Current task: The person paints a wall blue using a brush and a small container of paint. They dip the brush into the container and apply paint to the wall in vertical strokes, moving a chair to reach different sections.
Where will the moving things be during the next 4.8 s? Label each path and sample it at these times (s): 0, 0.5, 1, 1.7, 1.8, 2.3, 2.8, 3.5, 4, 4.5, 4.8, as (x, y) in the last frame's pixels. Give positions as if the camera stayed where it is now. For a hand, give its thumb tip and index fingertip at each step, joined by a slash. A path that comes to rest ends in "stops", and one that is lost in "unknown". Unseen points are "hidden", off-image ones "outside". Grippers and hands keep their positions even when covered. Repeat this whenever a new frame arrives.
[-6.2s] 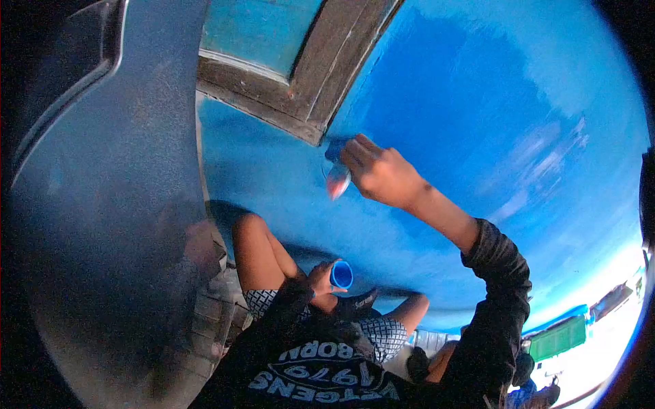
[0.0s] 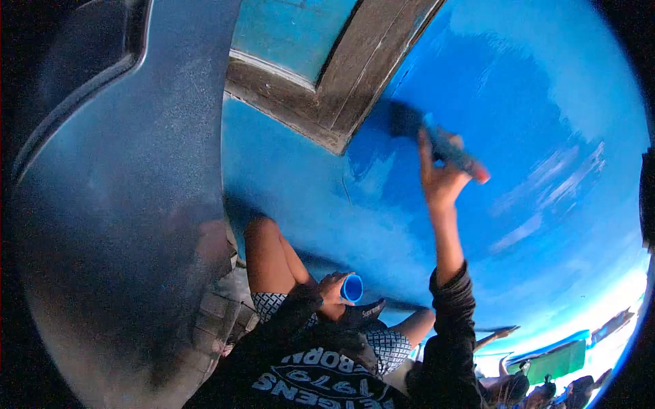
blue paintbrush with red tip: (440, 141) (355, 208) (361, 217) (487, 155) (490, 187) (423, 286) (415, 303) (398, 295) (404, 296) (446, 269) (542, 193)
small blue paint container: hidden hidden hidden hidden hidden hidden (368, 283) (386, 289) (378, 281) (383, 272) (373, 269)
right hand: (416, 144)/(424, 140) (364, 221)/(358, 208) (364, 235)/(362, 221) (482, 154)/(494, 142) (485, 186)/(496, 177) (424, 295)/(422, 291) (422, 306)/(417, 308) (393, 292)/(394, 293) (414, 296)/(405, 300) (457, 273)/(448, 278) (555, 202)/(547, 205)

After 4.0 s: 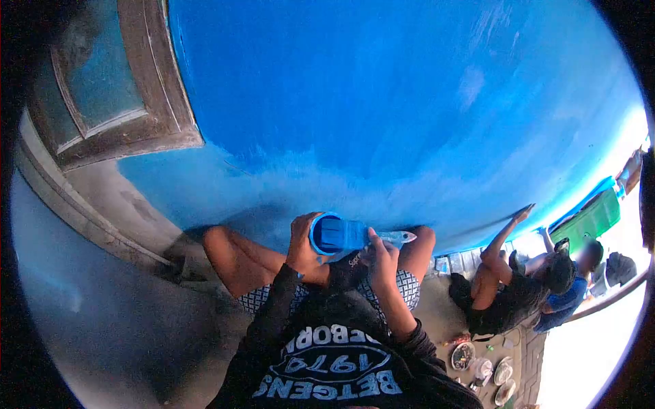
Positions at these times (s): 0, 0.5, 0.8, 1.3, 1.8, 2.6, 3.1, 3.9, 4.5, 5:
blue paintbrush with red tip: (363, 237) (384, 191) (435, 28) hidden outside outside hidden hidden outside outside
small blue paint container: (327, 234) (322, 225) (315, 225) (307, 235) (309, 239) stops
left hand: (335, 254)/(326, 217) (336, 239)/(320, 216) (333, 238)/(312, 216) (321, 250)/(302, 225) (324, 253)/(304, 227) stops
right hand: (373, 233)/(367, 241) (400, 189)/(394, 199) (464, 30)/(457, 43) unknown

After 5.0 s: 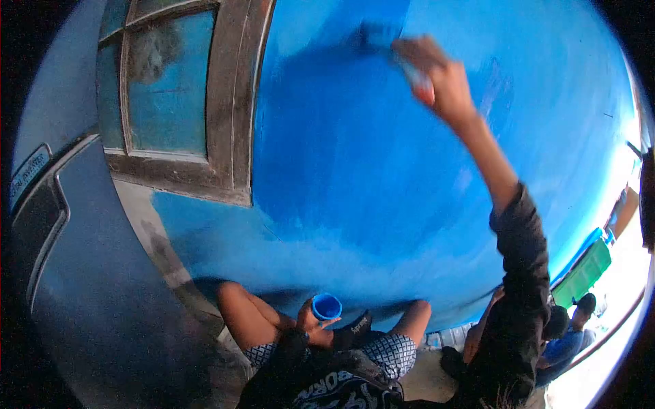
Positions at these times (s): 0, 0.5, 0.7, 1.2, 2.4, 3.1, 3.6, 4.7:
blue paintbrush with red tip: (397, 56) (466, 230) (519, 233) (570, 192) (472, 232) (431, 208) (440, 210) (460, 218)
small blue paint container: (326, 307) (365, 289) (392, 284) (422, 268) hidden hidden (405, 203) (452, 227)
left hand: (338, 318)/(323, 296) (373, 305)/(366, 286) (394, 290)/(387, 279) (426, 270)/(410, 259) unknown
right hand: (404, 73)/(394, 50) (472, 239)/(479, 230) (511, 245)/(523, 238) (569, 206)/(568, 200) (467, 215)/(456, 232) (434, 197)/(419, 206) (452, 208)/(448, 205) (473, 224)/(469, 212)

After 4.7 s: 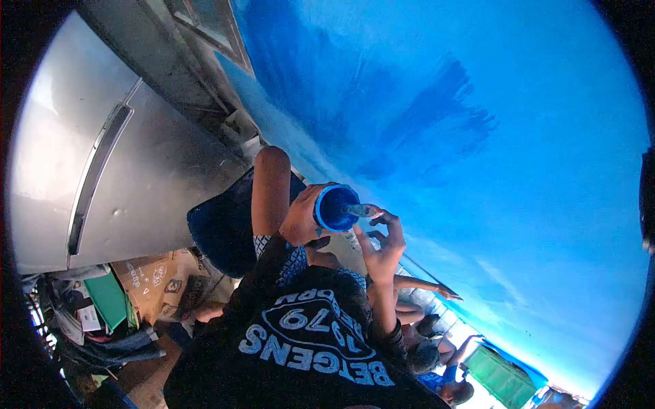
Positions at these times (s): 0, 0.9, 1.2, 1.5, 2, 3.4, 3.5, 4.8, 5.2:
blue paintbrush with red tip: (356, 211) (371, 243) (394, 263) (404, 288) (441, 301) (400, 259) (398, 258) (403, 279) (419, 297)
small blue paint container: (337, 209) (365, 247) (383, 267) (391, 293) (405, 299) (370, 261) (366, 261) (359, 278) (376, 286)
dark blue chair: (225, 225) (255, 217) (256, 237) (254, 242) (257, 236) (242, 260) (242, 257) (251, 259) (253, 261)
left hand: (343, 235)/(335, 187) (222, 252)/(211, 253) (223, 281)/(218, 289) (218, 290)/(212, 300) (216, 285)/(207, 295) (208, 309)/(198, 324) (206, 308)/(190, 313) (216, 300)/(205, 314) (222, 300)/(211, 312)
right hand: (359, 226)/(375, 215) (347, 263)/(382, 229) (363, 287)/(403, 247) (373, 313)/(414, 274) (390, 320)/(430, 282) (384, 260)/(389, 240) (364, 270)/(386, 241) (354, 287)/(383, 248) (371, 307)/(407, 261)

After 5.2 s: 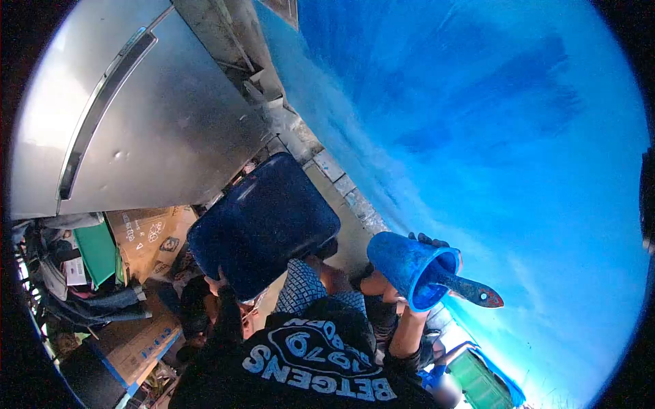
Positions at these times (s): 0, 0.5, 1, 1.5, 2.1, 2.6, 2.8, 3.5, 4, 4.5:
blue paintbrush with red tip: (463, 287) (486, 332) (484, 305) (443, 166) hidden hidden hidden hidden hidden hidden
small blue paint container: (417, 270) (447, 313) (440, 291) (370, 171) outside hidden hidden hidden hidden hidden
dark blue chair: (263, 225) (252, 246) (245, 250) (224, 223) (92, 127) (92, 127) (92, 127) (92, 127) (92, 127) hidden
left hand: (220, 265)/(206, 276) (223, 263)/(208, 272) (224, 265)/(206, 272) (214, 269)/(209, 278) (157, 208)/(149, 198) unknown
right hand: (411, 293)/(451, 246) (428, 341)/(482, 287) (424, 316)/(471, 264) (345, 214)/(407, 125) outside unknown

